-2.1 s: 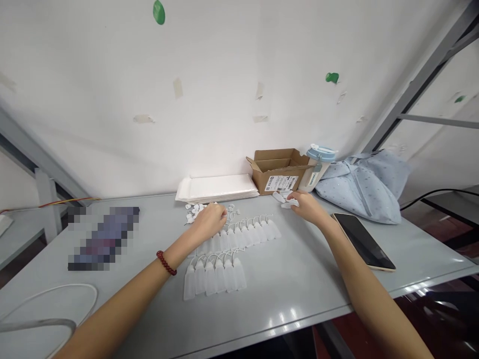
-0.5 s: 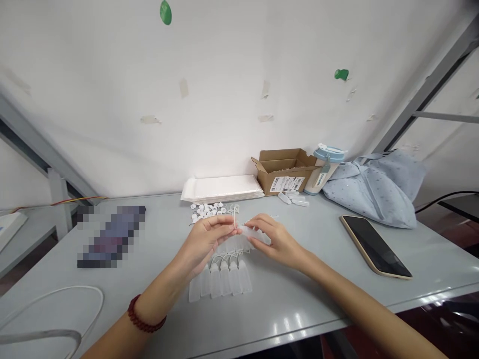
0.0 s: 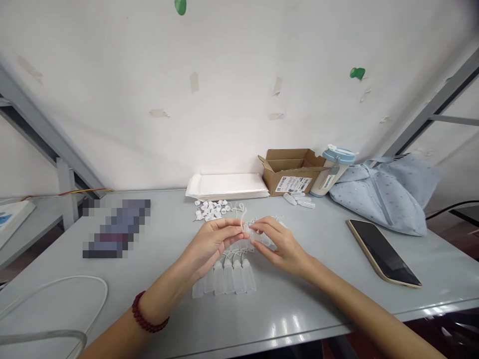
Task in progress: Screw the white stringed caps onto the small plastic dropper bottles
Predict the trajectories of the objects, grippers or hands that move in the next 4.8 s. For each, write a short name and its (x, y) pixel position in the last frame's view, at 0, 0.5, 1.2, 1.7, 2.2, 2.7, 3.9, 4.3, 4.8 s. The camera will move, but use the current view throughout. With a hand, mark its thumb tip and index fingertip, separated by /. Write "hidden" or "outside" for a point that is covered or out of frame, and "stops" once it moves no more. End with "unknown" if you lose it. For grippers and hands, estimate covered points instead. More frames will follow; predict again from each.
small translucent dropper bottle: (253, 234) (254, 237) (256, 238) (256, 239) (256, 239) (257, 240) (272, 283) (262, 280) (260, 279)
white stringed cap: (244, 226) (244, 231) (248, 233) (247, 234) (249, 234) (248, 231) (269, 264) (264, 263) (258, 262)
left hand: (243, 227)/(245, 226) (243, 229)/(249, 231) (252, 236)/(255, 232) (254, 234)/(256, 233) (254, 237)/(255, 235) (252, 235)/(254, 228) (271, 295)/(280, 272) (255, 289)/(263, 276) (252, 290)/(260, 277)
right hand: (256, 241)/(248, 231) (256, 243)/(248, 233) (255, 244)/(249, 234) (255, 245)/(249, 233) (255, 244)/(254, 235) (254, 246)/(251, 230) (279, 258)/(278, 274) (277, 272)/(264, 278) (272, 276)/(263, 281)

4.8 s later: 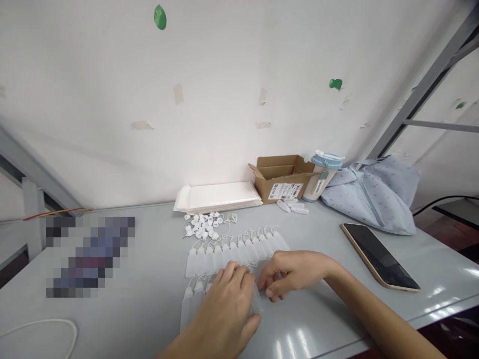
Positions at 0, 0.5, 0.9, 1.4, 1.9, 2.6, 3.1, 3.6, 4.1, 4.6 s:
small translucent dropper bottle: hidden hidden (284, 205) (285, 206) (285, 208) (250, 252) (249, 254) (247, 256) stops
white stringed cap: hidden hidden hidden (225, 214) (213, 227) (241, 253) (240, 254) stops
left hand: (250, 313)/(257, 296) (245, 282)/(245, 266) (219, 229)/(224, 230) (222, 215)/(227, 215) (214, 226)/(214, 226) (239, 249)/(239, 249) (242, 253)/(241, 255) (243, 257)/(243, 257) (243, 258)/(245, 253) (242, 257)/(250, 254)
right hand: (270, 296)/(261, 302) (272, 272)/(269, 281) (287, 210)/(283, 212) (290, 210)/(283, 206) (286, 211)/(279, 206) (249, 256)/(236, 248) (249, 260)/(234, 249) (251, 261)/(235, 247) stops

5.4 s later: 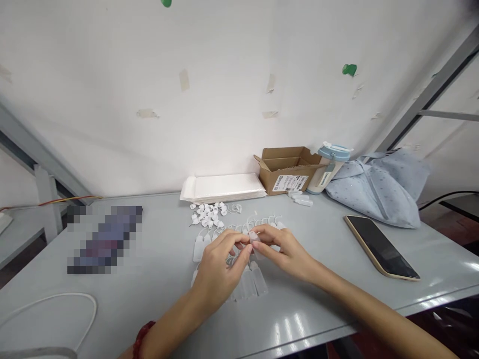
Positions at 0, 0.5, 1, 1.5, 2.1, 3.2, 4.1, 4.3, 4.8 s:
small translucent dropper bottle: (256, 241) (260, 254) (274, 285) (273, 289) (271, 284) (269, 279) stops
white stringed cap: (252, 235) (256, 239) (271, 267) hidden hidden (264, 263) stops
small translucent dropper bottle: hidden hidden hidden hidden hidden (297, 197) (292, 202) (283, 206) (269, 215)
left hand: (247, 247)/(252, 245) (261, 264)/(261, 238) (275, 296)/(277, 274) (274, 300)/(275, 280) (270, 292)/(272, 276) (241, 208)/(240, 210) (235, 199)/(238, 203) (233, 198)/(235, 201) (235, 195)/(236, 201)
right hand: (253, 243)/(249, 239) (255, 240)/(247, 242) (279, 276)/(290, 285) (280, 280)/(289, 287) (277, 277)/(282, 284) (303, 205)/(296, 205) (295, 207)/(290, 203) (283, 210)/(279, 206) (272, 219)/(267, 213)

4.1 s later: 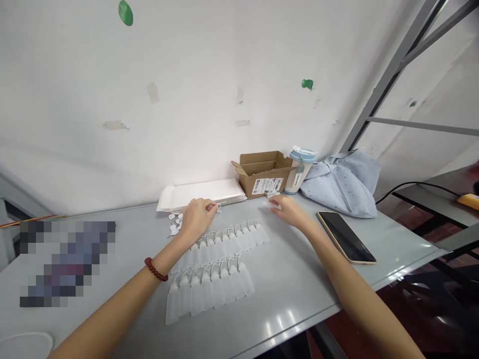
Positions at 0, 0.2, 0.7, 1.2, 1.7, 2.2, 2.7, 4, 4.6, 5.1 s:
small translucent dropper bottle: (269, 203) (260, 208) (246, 218) (233, 230) (229, 236) (228, 243) (232, 240) (233, 240) (258, 280) (255, 280)
white stringed cap: (219, 207) (216, 208) (217, 206) (222, 221) (222, 233) (228, 235) (231, 231) (233, 231) (255, 260) (252, 263)
left hand: (214, 206)/(218, 209) (212, 205)/(215, 208) (213, 202)/(215, 207) (219, 217)/(220, 222) (217, 238)/(218, 239) (221, 247)/(228, 236) (222, 250)/(230, 233) (232, 250)/(234, 233) (257, 295)/(264, 271) (255, 291)/(259, 273)
right hand: (273, 208)/(268, 205) (261, 213)/(257, 208) (249, 222)/(244, 217) (238, 237)/(232, 224) (235, 239)/(226, 230) (231, 251)/(220, 232) (232, 244)/(228, 228) (231, 237)/(231, 232) (262, 258)/(269, 267) (261, 270)/(267, 275)

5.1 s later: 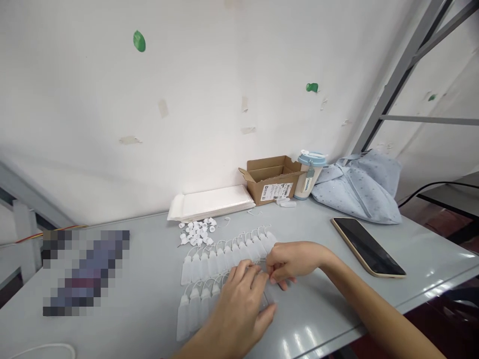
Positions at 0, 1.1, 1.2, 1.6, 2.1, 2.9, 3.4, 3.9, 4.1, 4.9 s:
small translucent dropper bottle: hidden (284, 204) (284, 203) (281, 203) (244, 242) (237, 254) (236, 257) (240, 260) (239, 258) (247, 260)
white stringed cap: hidden hidden hidden (229, 217) (231, 246) (226, 254) (226, 255) (230, 256) (228, 255) (244, 246)
left hand: (269, 305)/(272, 286) (224, 221)/(231, 224) (223, 220)/(231, 223) (227, 221)/(232, 223) (228, 248)/(228, 248) (226, 250)/(228, 250) (226, 254)/(233, 253) (231, 260)/(235, 264) (230, 258)/(233, 269) (246, 268)/(247, 246)
right hand: (274, 282)/(281, 288) (290, 211)/(284, 202) (292, 211)/(285, 203) (283, 209)/(277, 201) (249, 245)/(239, 237) (245, 260)/(231, 252) (242, 264)/(230, 250) (244, 268)/(228, 254) (244, 266)/(228, 254) (243, 250)/(234, 247)

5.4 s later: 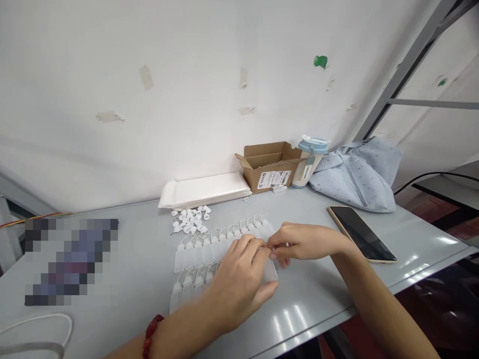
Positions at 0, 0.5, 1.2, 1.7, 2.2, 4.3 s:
small translucent dropper bottle: (279, 188) (279, 188) (282, 190) (279, 190) (279, 193) (230, 233)
left hand: (273, 281)/(275, 260) (275, 282)/(272, 267) (245, 205)/(248, 205) (243, 204)/(246, 203) (244, 206)/(250, 211) unknown
right hand: (272, 254)/(279, 268) (277, 262)/(284, 268) (291, 195)/(287, 193) (283, 195)/(279, 187) (280, 191)/(279, 193) (239, 243)/(234, 231)

